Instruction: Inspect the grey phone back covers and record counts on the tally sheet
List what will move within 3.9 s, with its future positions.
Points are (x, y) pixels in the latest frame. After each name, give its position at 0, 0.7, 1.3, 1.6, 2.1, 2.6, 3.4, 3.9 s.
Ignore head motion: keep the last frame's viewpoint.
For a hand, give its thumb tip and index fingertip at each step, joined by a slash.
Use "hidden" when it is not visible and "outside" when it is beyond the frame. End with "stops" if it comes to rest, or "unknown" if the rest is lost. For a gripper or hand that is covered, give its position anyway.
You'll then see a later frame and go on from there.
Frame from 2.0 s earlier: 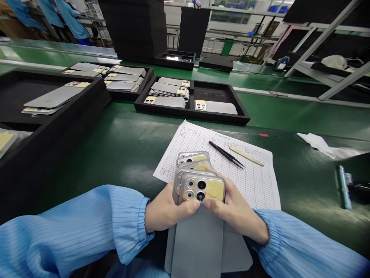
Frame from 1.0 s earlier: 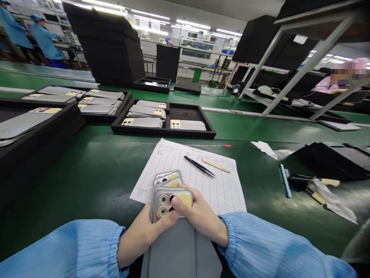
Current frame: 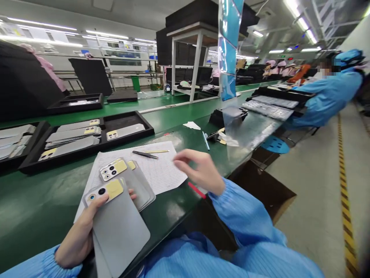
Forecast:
stack of grey phone back covers: (124, 197) (127, 194) (129, 193) (128, 193) (125, 197) (122, 205) (111, 213) (113, 218)
single grey phone back cover: (117, 224) (118, 225) (119, 227) (118, 227) (116, 230) (116, 231) (115, 237) (117, 235)
small red sticker: hidden hidden hidden hidden (198, 232) (173, 196) hidden hidden
left hand: (115, 189)/(126, 190) (119, 189)/(129, 190) (119, 189)/(130, 191) (120, 190)/(130, 191) (118, 191)/(129, 191) (109, 190)/(128, 191) (89, 189)/(126, 193) (97, 189)/(122, 190)
right hand: (174, 164)/(173, 166) (207, 197)/(206, 206) (209, 197)/(207, 207) (205, 199)/(206, 207) (202, 209)/(204, 220) (164, 199)/(171, 208) (114, 195)/(114, 201) (120, 189)/(119, 196)

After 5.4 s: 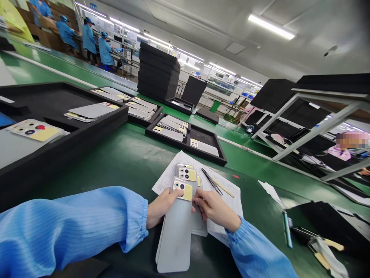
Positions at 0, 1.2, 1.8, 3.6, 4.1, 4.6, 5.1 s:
stack of grey phone back covers: (186, 208) (187, 208) (185, 213) hidden hidden (177, 198) (180, 213)
single grey phone back cover: (176, 228) (176, 221) (177, 227) hidden (42, 138) (14, 140) (14, 140)
small red sticker: hidden (193, 194) (183, 194) hidden (75, 106) (29, 126) (29, 126)
left hand: (186, 190)/(192, 198) (182, 186)/(191, 192) (184, 179)/(194, 189) unknown
right hand: (197, 198)/(198, 206) (196, 194)/(196, 198) (187, 194)/(187, 200) unknown

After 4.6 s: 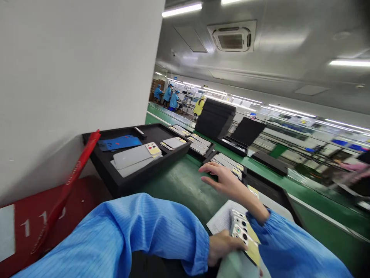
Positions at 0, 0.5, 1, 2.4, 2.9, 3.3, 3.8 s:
stack of grey phone back covers: (240, 251) (244, 274) (241, 273) (249, 265) (245, 268) stops
left hand: (255, 246)/(257, 249) (256, 253)/(259, 255) (251, 247)/(246, 247) (267, 263)/(268, 268) outside outside outside
right hand: (203, 178)/(199, 175) (280, 248)/(275, 246) (265, 250)/(260, 245) (258, 245)/(253, 244) (251, 252)/(244, 238) stops

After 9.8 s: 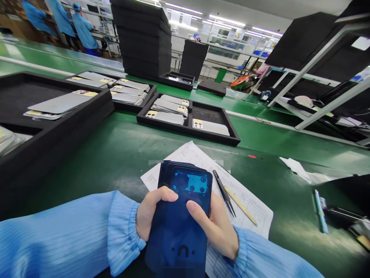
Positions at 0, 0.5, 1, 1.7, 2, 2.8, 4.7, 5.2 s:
stack of grey phone back covers: (180, 220) (180, 221) (179, 208) (186, 211) (185, 212) (183, 204) (187, 203) (189, 202)
left hand: (176, 197)/(199, 205) (178, 200)/(195, 210) (175, 193)/(186, 192) (182, 198)/(192, 191) (184, 197)/(193, 191) (178, 191)/(194, 187) (174, 191)/(181, 195) (173, 191)/(182, 194)
right hand: (190, 201)/(180, 186) (189, 196)/(186, 191) (226, 161)/(221, 163) (196, 191)/(192, 176) (191, 191)/(188, 185) (211, 175)/(203, 161) (228, 166)/(228, 157) (212, 174)/(203, 164)

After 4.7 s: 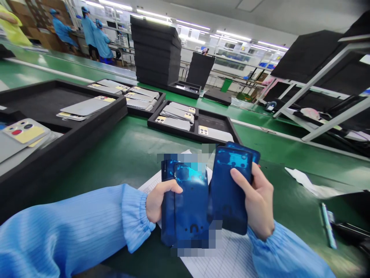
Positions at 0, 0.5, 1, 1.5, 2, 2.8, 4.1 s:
left hand: (181, 190)/(188, 195) (181, 190)/(189, 194) (186, 190)/(196, 188) (190, 195)/(206, 189) (197, 199)/(202, 184) (190, 188)/(197, 187) (194, 188)/(195, 175)
right hand: (233, 170)/(233, 162) (217, 176)/(209, 167) (202, 189)/(206, 174) (224, 173)/(237, 149) (207, 189)/(204, 173) (229, 172)/(238, 150) (222, 175)/(223, 165)

